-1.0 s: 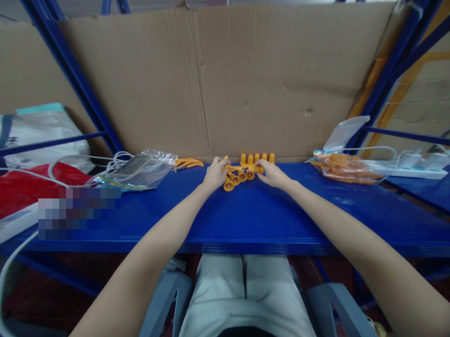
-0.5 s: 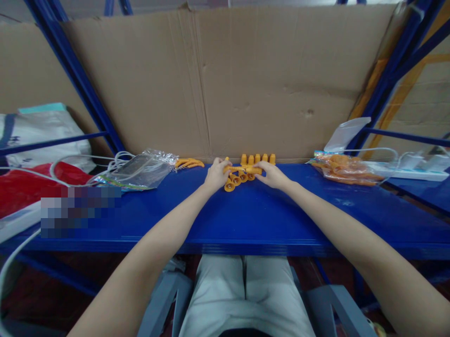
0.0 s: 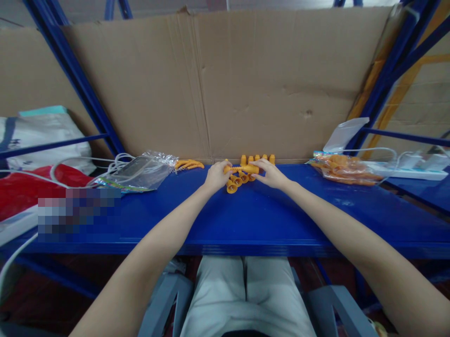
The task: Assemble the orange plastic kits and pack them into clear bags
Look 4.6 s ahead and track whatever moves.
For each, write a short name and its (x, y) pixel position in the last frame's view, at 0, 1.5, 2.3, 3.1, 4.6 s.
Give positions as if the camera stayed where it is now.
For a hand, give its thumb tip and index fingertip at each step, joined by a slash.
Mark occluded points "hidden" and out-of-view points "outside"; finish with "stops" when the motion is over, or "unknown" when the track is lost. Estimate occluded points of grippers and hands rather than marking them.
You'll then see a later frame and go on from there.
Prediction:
right hand: (252, 174)/(247, 164) (251, 166)/(252, 172) (251, 168)/(254, 170) (255, 160)/(254, 172) (255, 181)/(247, 173)

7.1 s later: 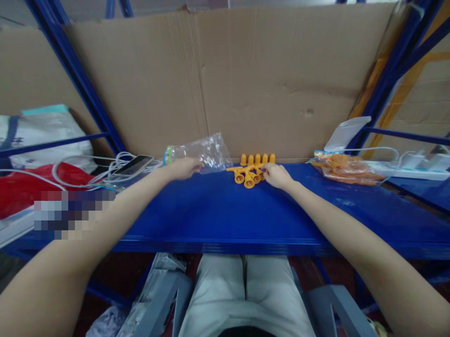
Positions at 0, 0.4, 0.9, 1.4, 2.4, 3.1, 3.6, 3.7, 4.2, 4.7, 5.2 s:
clear plastic bag with printed header: (198, 154) (199, 178) (206, 174) (213, 177) (204, 178) (216, 177) (222, 178) stops
orange Y-shaped plastic kit: (255, 168) (257, 170) (260, 173) (263, 176) (255, 173) (247, 177) (233, 185) (233, 185) (222, 184) (225, 180) (214, 182)
orange Y-shaped plastic kit: (249, 181) (249, 182) hidden hidden (284, 184) stops
left hand: (195, 169)/(197, 172) (199, 185)/(199, 187) (240, 190)/(244, 183) (247, 189)/(252, 184) (230, 178)/(228, 184) (240, 176)/(241, 181) (205, 172)/(200, 176) (204, 176)/(197, 183) stops
right hand: (266, 171)/(261, 169) (247, 175)/(243, 171) (244, 180)/(244, 178) (261, 178)/(262, 175) (257, 172)/(254, 168) (243, 182)/(240, 178) (241, 189)/(235, 172) (240, 188)/(235, 173) (229, 186)/(229, 188) (232, 182)/(230, 182) (218, 185)/(216, 183)

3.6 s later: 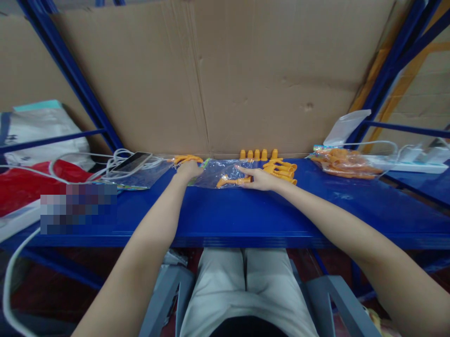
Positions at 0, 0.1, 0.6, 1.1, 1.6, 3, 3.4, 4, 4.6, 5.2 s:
orange Y-shaped plastic kit: (233, 181) (232, 181) (221, 180) (224, 176) (214, 178) (210, 181) stops
left hand: (204, 168)/(199, 173) (203, 172)/(196, 179) (204, 174)/(198, 179) (207, 176)/(198, 180) (205, 174)/(198, 180) (192, 171)/(193, 176) unknown
right hand: (240, 184)/(234, 167) (240, 184)/(234, 169) (228, 182)/(228, 184) (232, 178)/(229, 178) (218, 180)/(216, 179) (223, 182)/(216, 182) (224, 182)/(217, 183) (225, 181)/(222, 184) (225, 183)/(219, 182) (224, 185)/(218, 182)

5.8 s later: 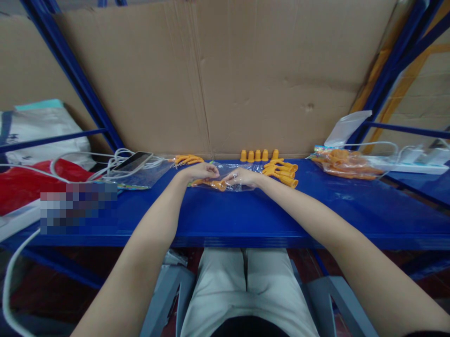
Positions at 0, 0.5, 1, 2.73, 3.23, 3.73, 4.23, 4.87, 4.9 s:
orange Y-shaped plastic kit: (212, 183) (210, 183) (210, 183) (208, 184) (214, 183) (220, 183) stops
orange Y-shaped plastic kit: (283, 170) (283, 170) (283, 170) (244, 175) (234, 172) (229, 173) (227, 170) stops
left hand: (219, 178)/(217, 177) (218, 173)/(214, 174) (218, 175)/(212, 176) (206, 157)/(207, 161) unknown
right hand: (224, 185)/(219, 183) (222, 182)/(220, 183) (234, 181)/(234, 182) (248, 177)/(253, 178) (238, 174)/(244, 174) (232, 175)/(237, 172) (232, 175)/(236, 173) (237, 173)/(235, 168) (238, 172)/(235, 168)

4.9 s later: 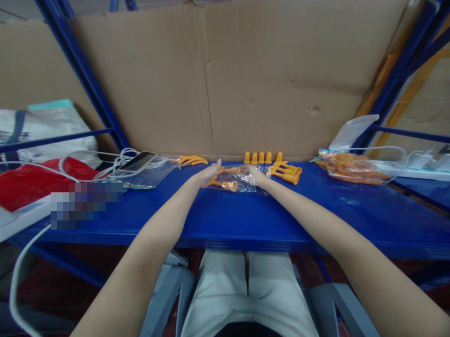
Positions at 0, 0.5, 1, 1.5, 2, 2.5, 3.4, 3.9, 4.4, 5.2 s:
clear plastic bag with printed header: (236, 178) (237, 178) (236, 179) (233, 178) (231, 178) (231, 177) (237, 183) (243, 185) stops
orange Y-shaped plastic kit: (224, 184) (225, 185) (223, 185) (216, 185) (212, 185) (212, 184) (222, 188) (227, 191) (229, 191) (232, 190)
orange Y-shaped plastic kit: (231, 170) (234, 171) (233, 173) (224, 173) (222, 173) (222, 172) (230, 175) (232, 177) (234, 177) (238, 177)
orange Y-shaped plastic kit: (287, 176) (287, 176) (287, 176) (287, 176) (274, 183) (270, 183) (260, 177) (260, 173) (256, 172) (252, 174)
orange Y-shaped plastic kit: (292, 168) (292, 168) (292, 168) (288, 168) (283, 167) (294, 169) stops
left hand: (220, 159)/(223, 162) (226, 158)/(226, 156) (230, 166)/(234, 165) (225, 165)/(229, 172) (222, 165)/(226, 170) (222, 164)/(226, 173) (232, 167)/(234, 175) (237, 164)/(237, 165) (232, 165)/(233, 166) (238, 168)/(235, 167)
right hand: (241, 174)/(238, 169) (242, 175)/(236, 170) (239, 180)/(234, 171) (272, 166)/(268, 169) (279, 171)/(269, 171) (275, 178)/(268, 179) (270, 178)/(266, 180) (268, 177)/(264, 178) (263, 175)/(259, 177) (262, 175)/(262, 178)

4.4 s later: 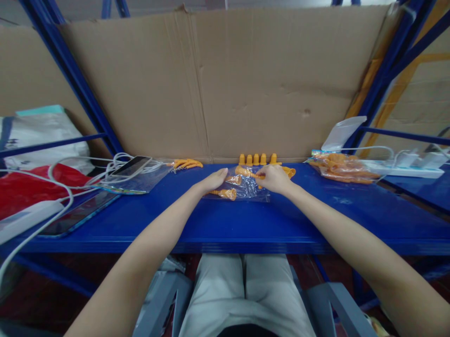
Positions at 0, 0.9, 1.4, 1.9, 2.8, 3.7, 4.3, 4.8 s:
orange Y-shaped plastic kit: (250, 174) (247, 177) (243, 176) stops
left hand: (227, 167)/(228, 169) (232, 171)/(231, 169) (231, 172)/(230, 169) (231, 171)/(229, 168) (233, 175)/(229, 167) (228, 167)/(227, 163) stops
right hand: (257, 177)/(254, 179) (256, 177)/(257, 180) (248, 180)/(244, 175) (246, 186)/(240, 179) (246, 185)/(241, 176) (247, 184)/(242, 181) (243, 185)/(237, 180) (242, 184)/(237, 181)

